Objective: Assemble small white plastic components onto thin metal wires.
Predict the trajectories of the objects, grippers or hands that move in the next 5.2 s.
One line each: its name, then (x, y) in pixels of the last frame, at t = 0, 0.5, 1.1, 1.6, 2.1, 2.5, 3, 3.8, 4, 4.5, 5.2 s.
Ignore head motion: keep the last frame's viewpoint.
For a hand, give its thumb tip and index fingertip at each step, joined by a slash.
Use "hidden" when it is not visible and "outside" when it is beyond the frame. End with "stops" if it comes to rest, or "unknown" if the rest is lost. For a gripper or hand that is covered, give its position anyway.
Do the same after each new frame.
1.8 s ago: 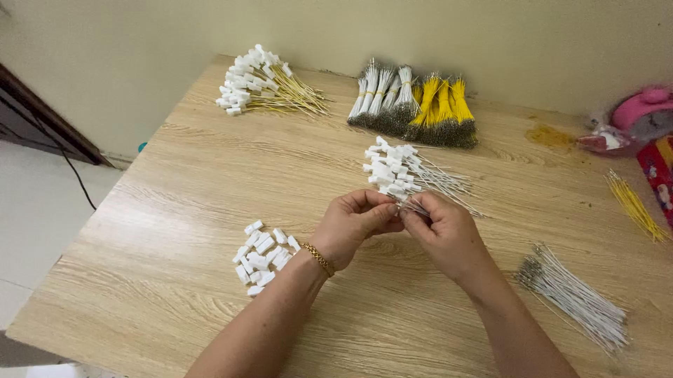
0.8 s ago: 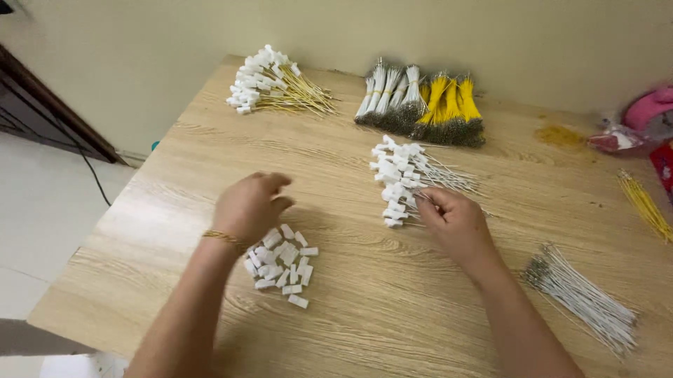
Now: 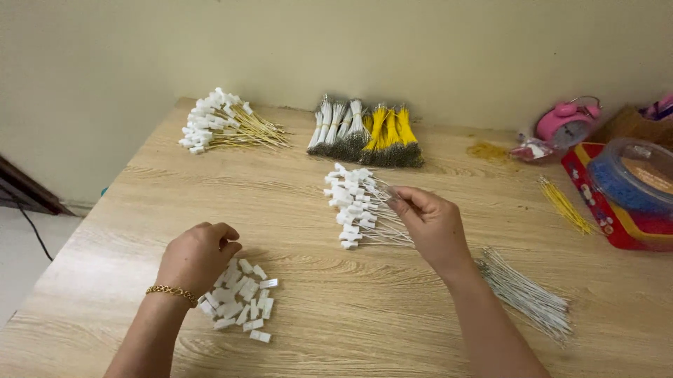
pile of loose white plastic connectors: (241, 298) (259, 280) (279, 215) (269, 211) stops
small bunch of thin white wires: (391, 194) (411, 190) (400, 204) (390, 204) (387, 211) (386, 213) (383, 213) (383, 207) (385, 204) (386, 204) (395, 205)
white plastic connector: hidden hidden hidden (336, 192) (352, 206) (353, 209) (356, 212) (351, 239) stops
left hand: (234, 250)/(233, 242) (296, 309)/(267, 239) (322, 217)/(317, 202) (332, 191)/(334, 187) (337, 202)/(348, 198) (338, 205)/(348, 198) (342, 208)/(351, 202) (300, 201)/(298, 201) (295, 201)/(293, 202) (308, 214)/(302, 203) (305, 204)/(298, 202)
right hand: (397, 203)/(387, 197) (407, 198)/(403, 187) (383, 215)/(385, 206) (377, 216)/(373, 209) (377, 220)/(373, 216) (376, 224)/(373, 220) (375, 222)/(371, 220) (383, 210)/(374, 208) (378, 208)/(375, 202) (381, 206)/(377, 203) (383, 216)/(378, 206)

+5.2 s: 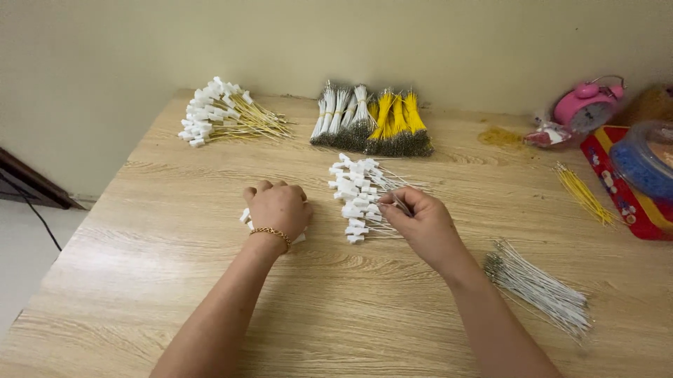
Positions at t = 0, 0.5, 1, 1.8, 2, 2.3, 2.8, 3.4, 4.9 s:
small bunch of thin white wires: (399, 203) (398, 203) (394, 208) (395, 214) (396, 215) (391, 217) (383, 221) (386, 210) (388, 214)
white plastic connector: hidden (350, 199) (357, 210) (358, 213) (359, 217) (359, 217) (363, 217) (358, 240) hidden
white plastic connector: (267, 249) (267, 249) (267, 249) (267, 249) (267, 249) (267, 249) (267, 249) (265, 248) (363, 210)
left hand: (307, 204)/(300, 202) (339, 198)/(348, 191) (349, 210)/(357, 203) (343, 209)/(357, 211) (344, 212)/(357, 215) (346, 212)/(353, 212) (354, 213)/(353, 217) (274, 260)/(262, 247) (365, 212)/(365, 210)
right hand: (387, 214)/(382, 203) (383, 209)/(378, 207) (380, 214)/(380, 216) (384, 223)/(383, 223) (381, 226)/(382, 226) (380, 228)/(376, 226) (375, 227)/(374, 230) (389, 211)/(377, 208) (380, 220)/(375, 213)

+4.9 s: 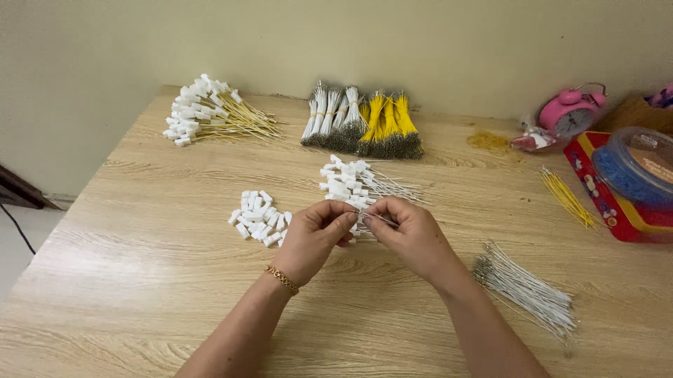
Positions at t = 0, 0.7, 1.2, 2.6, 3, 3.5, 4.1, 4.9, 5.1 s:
white plastic connector: (353, 214) (346, 210) (346, 212) (354, 221) (347, 244) stops
white plastic connector: hidden hidden hidden hidden hidden (291, 240) (359, 204) (351, 209) (353, 210)
left hand: (354, 215)/(355, 213) (338, 210)/(340, 202) (339, 214)/(341, 204) (347, 222)/(349, 212) (269, 225)/(274, 212) (289, 246)/(291, 236) (355, 207)/(359, 201) (344, 210)/(350, 199) (345, 209)/(351, 199)

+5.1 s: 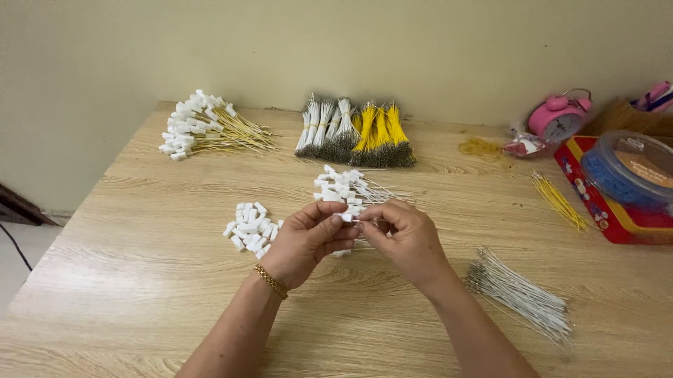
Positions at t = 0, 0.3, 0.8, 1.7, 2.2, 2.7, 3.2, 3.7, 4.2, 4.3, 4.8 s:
white plastic connector: (345, 217) (346, 216) (352, 221) (319, 253) (319, 253) hidden hidden hidden hidden hidden hidden
white plastic connector: hidden hidden hidden hidden (318, 207) (336, 217) (343, 220) (343, 219) (347, 225) (346, 224) (327, 252)
white plastic connector: hidden hidden hidden hidden hidden (278, 205) (278, 205) (278, 205) (278, 205) (278, 205) (293, 201)
left hand: (338, 216)/(344, 207) (336, 215)/(341, 206) (345, 221)/(349, 211) (287, 224)/(282, 220) (308, 201)/(312, 195) (323, 208)/(330, 204) (328, 210)/(335, 208) (330, 212)/(334, 213) (337, 216)/(337, 219) (339, 218)/(337, 216) (285, 198)/(275, 208)
right hand: (361, 228)/(361, 219) (363, 227)/(358, 220) (361, 234)/(360, 229) (366, 218)/(356, 203) (358, 227)/(354, 222) (356, 229)/(356, 227) (357, 227)/(356, 227) (357, 230)/(356, 228) (360, 233)/(360, 232) (359, 234)/(360, 232) (461, 223)/(458, 228)

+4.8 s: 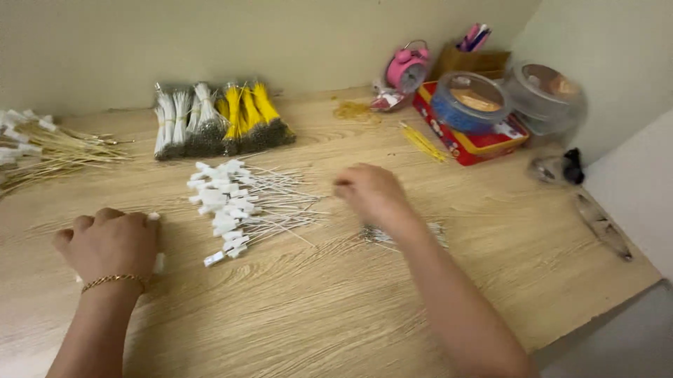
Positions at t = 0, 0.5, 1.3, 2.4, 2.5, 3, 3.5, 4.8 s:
small bunch of thin white wires: hidden (385, 212) (398, 166) (249, 205) (252, 206) (234, 216) (235, 216) (236, 224)
white plastic connector: (154, 217) (191, 213) (208, 225) (202, 223) (200, 224) (200, 224) (193, 226) (207, 233)
left hand: (149, 216)/(142, 230) (193, 229)/(182, 209) (210, 236)/(213, 220) (219, 228)/(211, 209) (215, 227)/(212, 211) (206, 231)/(214, 205) (198, 228)/(200, 217) (215, 232)/(206, 229)
right hand: (337, 188)/(337, 193) (388, 218)/(393, 220) (406, 174)/(400, 180) (235, 220)/(236, 219) (236, 218)/(238, 220) (226, 224)/(223, 227) (230, 223)/(232, 234) (233, 238)/(233, 235)

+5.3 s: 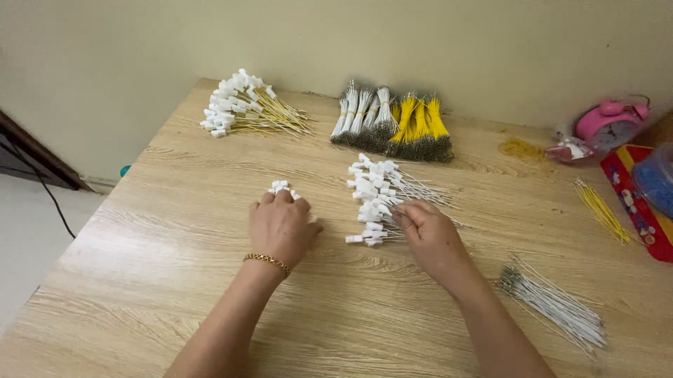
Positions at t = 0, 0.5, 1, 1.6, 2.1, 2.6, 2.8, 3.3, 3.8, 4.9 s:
small bunch of thin white wires: (399, 212) (420, 207) (410, 216) (407, 220) (410, 218) (407, 223) (407, 221) (400, 226) (408, 211) (399, 213)
white plastic connector: hidden (330, 206) (378, 212) (376, 217) (376, 216) (378, 221) (378, 220) (381, 224) (354, 242) hidden
left hand: (319, 221)/(304, 213) (330, 216)/(328, 205) (376, 217)/(378, 208) (377, 222)/(379, 220) (370, 212)/(374, 212) (371, 215)/(375, 212) (373, 216)/(374, 212) (376, 222)/(374, 218) (304, 234)/(299, 231) (378, 215)/(383, 210)
right hand: (399, 219)/(392, 219) (413, 211)/(411, 202) (398, 221)/(394, 216) (395, 228)/(391, 221) (400, 228)/(395, 218) (391, 232)/(393, 229) (394, 231)/(391, 230) (395, 235)/(388, 234) (407, 214)/(399, 210) (398, 215)/(392, 226)

